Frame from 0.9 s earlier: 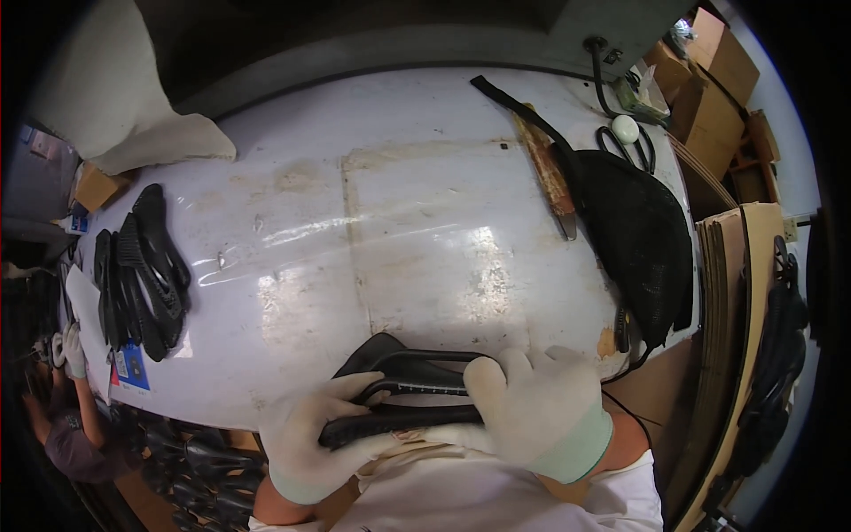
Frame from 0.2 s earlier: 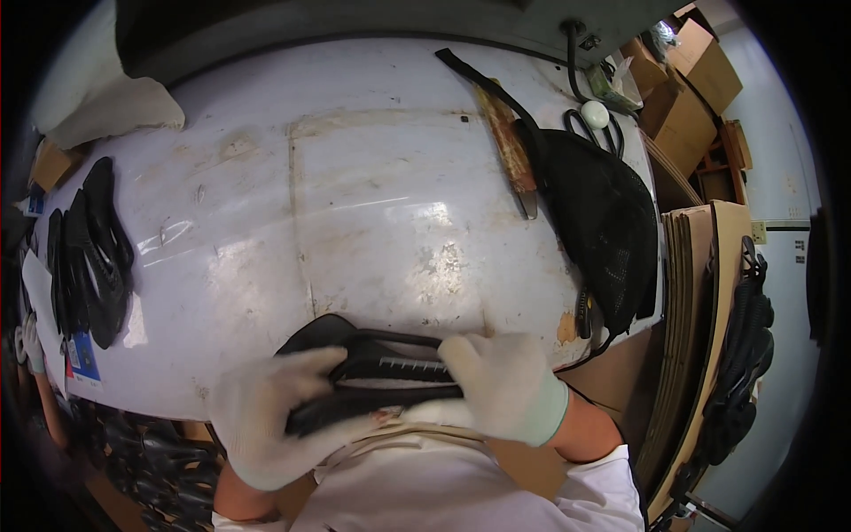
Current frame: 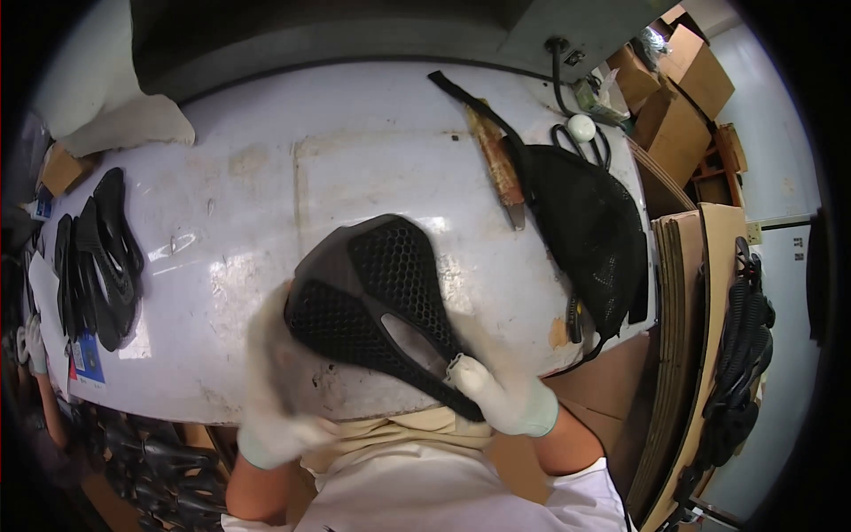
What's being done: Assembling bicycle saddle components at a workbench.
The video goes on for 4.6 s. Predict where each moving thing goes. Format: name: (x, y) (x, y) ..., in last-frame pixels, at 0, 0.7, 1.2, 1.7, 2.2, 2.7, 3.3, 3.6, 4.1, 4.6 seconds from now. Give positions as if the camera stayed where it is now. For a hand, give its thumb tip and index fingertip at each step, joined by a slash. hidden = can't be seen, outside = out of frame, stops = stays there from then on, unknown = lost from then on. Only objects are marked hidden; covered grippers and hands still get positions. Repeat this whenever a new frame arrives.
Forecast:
black honeycomb bicycle saddle: (383, 309) (330, 351) (289, 339) (299, 340) (323, 371) (358, 455) (366, 463) (358, 458) (363, 418) (380, 409)
left hand: (353, 430)/(263, 276) (367, 456)/(307, 337) (359, 463)/(249, 327) (348, 444)/(257, 315) (323, 425)/(319, 374) (349, 486)/(361, 461) (367, 491)/(358, 457) (358, 485)/(350, 453) (379, 472)/(365, 432) (402, 473)/(395, 423)
right hand: (433, 380)/(424, 324) (401, 364)/(350, 361) (372, 426)/(344, 350) (422, 424)/(354, 350) (403, 456)/(384, 403) (404, 474)/(390, 445) (398, 495)/(396, 457) (382, 489)/(362, 444) (396, 452)/(386, 418) (398, 445)/(418, 408)

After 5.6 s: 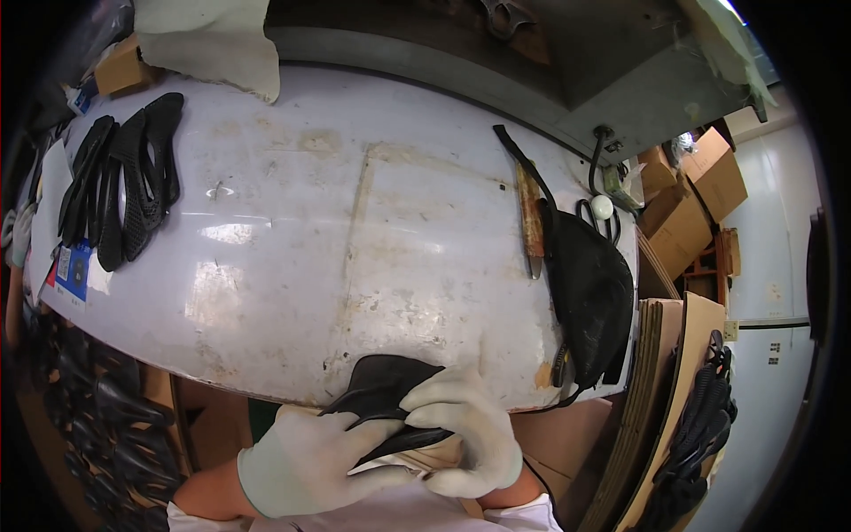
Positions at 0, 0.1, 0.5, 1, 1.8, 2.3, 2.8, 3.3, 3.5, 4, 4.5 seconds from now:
black honeycomb bicycle saddle: (388, 406) (389, 404) (395, 404) (400, 402) (371, 453) (373, 479) (377, 446) (388, 452) stops
left hand: (399, 468)/(393, 422) (400, 470)/(395, 426) (393, 467)/(377, 431) (381, 456)/(382, 432) (337, 468)/(343, 401) (344, 476)/(353, 454) (357, 442)/(349, 399) (388, 458)/(376, 408) (391, 464)/(378, 415) (389, 461)/(380, 418) (396, 451)/(373, 422)
right hand: (417, 463)/(419, 417) (407, 460)/(417, 413) (416, 466)/(427, 424) (403, 455)/(419, 414) (414, 451)/(406, 431) (419, 467)/(404, 451) (387, 413)/(388, 404) (406, 444)/(401, 398) (408, 452)/(404, 410) (405, 451)/(410, 414) (405, 429)/(410, 418)

